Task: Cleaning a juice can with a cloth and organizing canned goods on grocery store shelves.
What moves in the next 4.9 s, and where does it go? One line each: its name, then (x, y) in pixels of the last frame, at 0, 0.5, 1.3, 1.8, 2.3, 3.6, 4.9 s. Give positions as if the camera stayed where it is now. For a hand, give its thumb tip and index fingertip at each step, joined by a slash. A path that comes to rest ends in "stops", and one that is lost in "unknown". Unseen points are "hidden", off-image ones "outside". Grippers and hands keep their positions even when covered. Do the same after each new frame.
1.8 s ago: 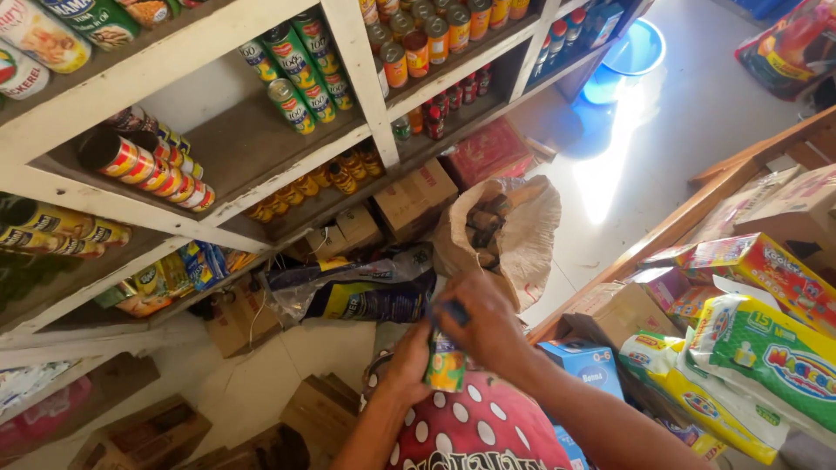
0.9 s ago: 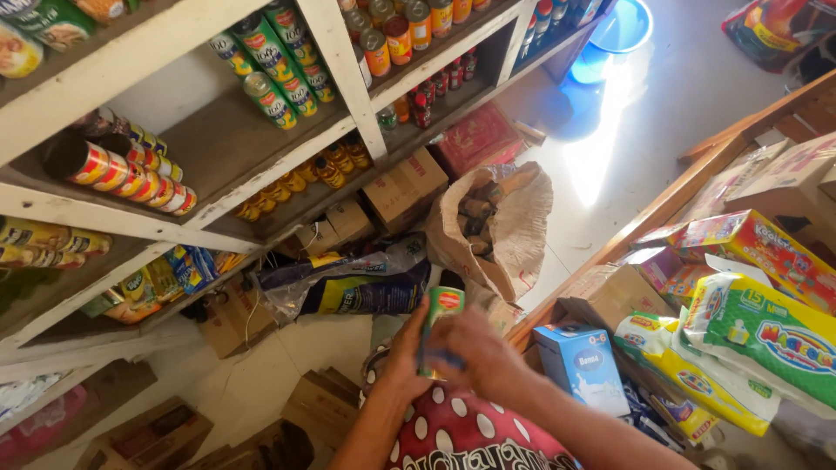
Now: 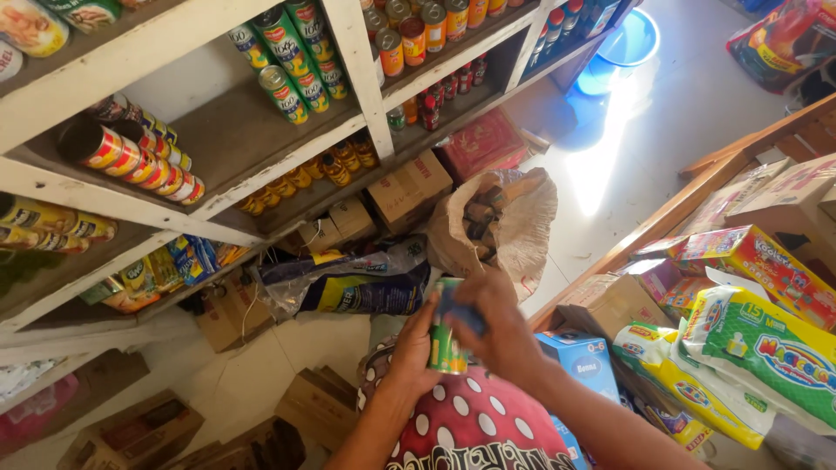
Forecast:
blue cloth: (460, 313) (466, 337) (468, 314) (462, 328) (448, 355) (473, 294) (473, 302)
right hand: (451, 322)/(457, 298) (455, 352)/(459, 333) (457, 327)/(463, 310) (453, 341)/(459, 323) (437, 367)/(437, 347) (462, 306)/(469, 293) (467, 322)/(467, 275)

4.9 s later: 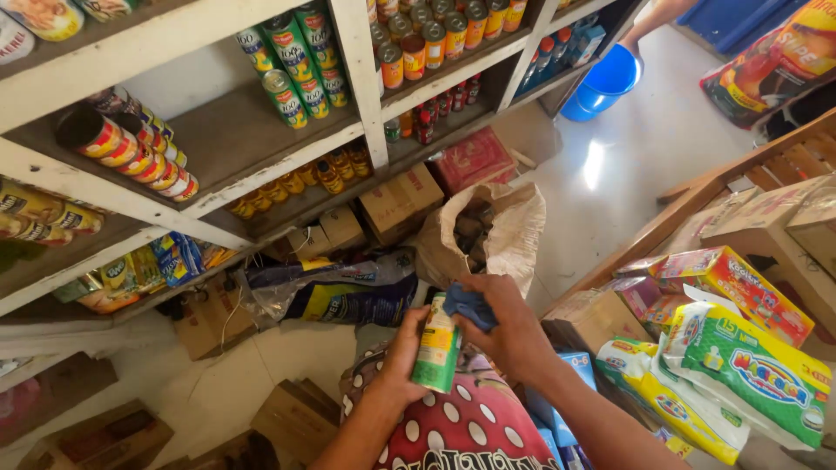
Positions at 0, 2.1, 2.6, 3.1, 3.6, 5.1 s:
green juice can: (438, 343) (339, 257) (219, 384) (242, 382) (232, 387) (241, 383)
blue cloth: (469, 305) (353, 219) (235, 408) (186, 384) (215, 433) (206, 455)
left hand: (426, 309)/(448, 316) (296, 249)/(319, 229) (175, 406)/(211, 369) (192, 399)/(225, 372) (179, 399)/(221, 366) (192, 392)/(233, 367)
right hand: (463, 325)/(464, 279) (353, 242)/(340, 237) (250, 410)/(215, 428) (218, 399)/(189, 406) (216, 434)/(199, 439) (202, 456)/(206, 455)

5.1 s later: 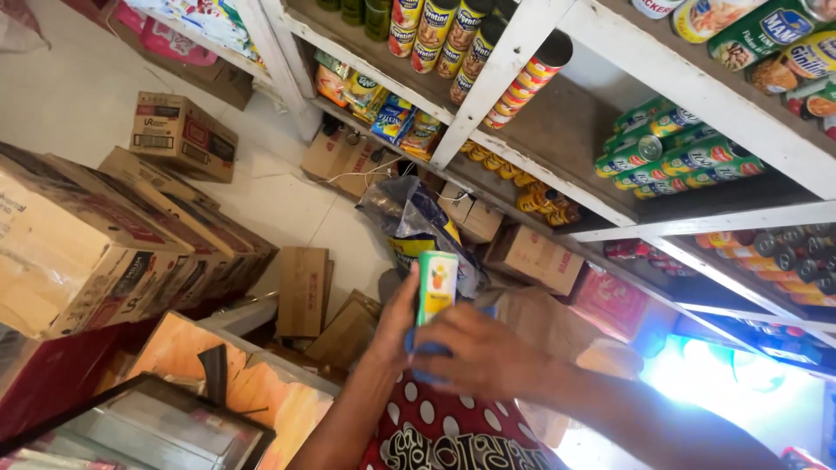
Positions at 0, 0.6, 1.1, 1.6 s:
green juice can: (435, 303) (461, 315) (487, 346) (532, 384)
blue cloth: (428, 352) (453, 362) (533, 315) (544, 424)
left hand: (411, 271)/(437, 285) (445, 284)/(448, 276) (482, 303)/(503, 311) (533, 349)/(545, 381)
right hand: (431, 355)/(423, 349) (461, 372)/(448, 359) (510, 347)/(528, 334) (537, 429)/(539, 409)

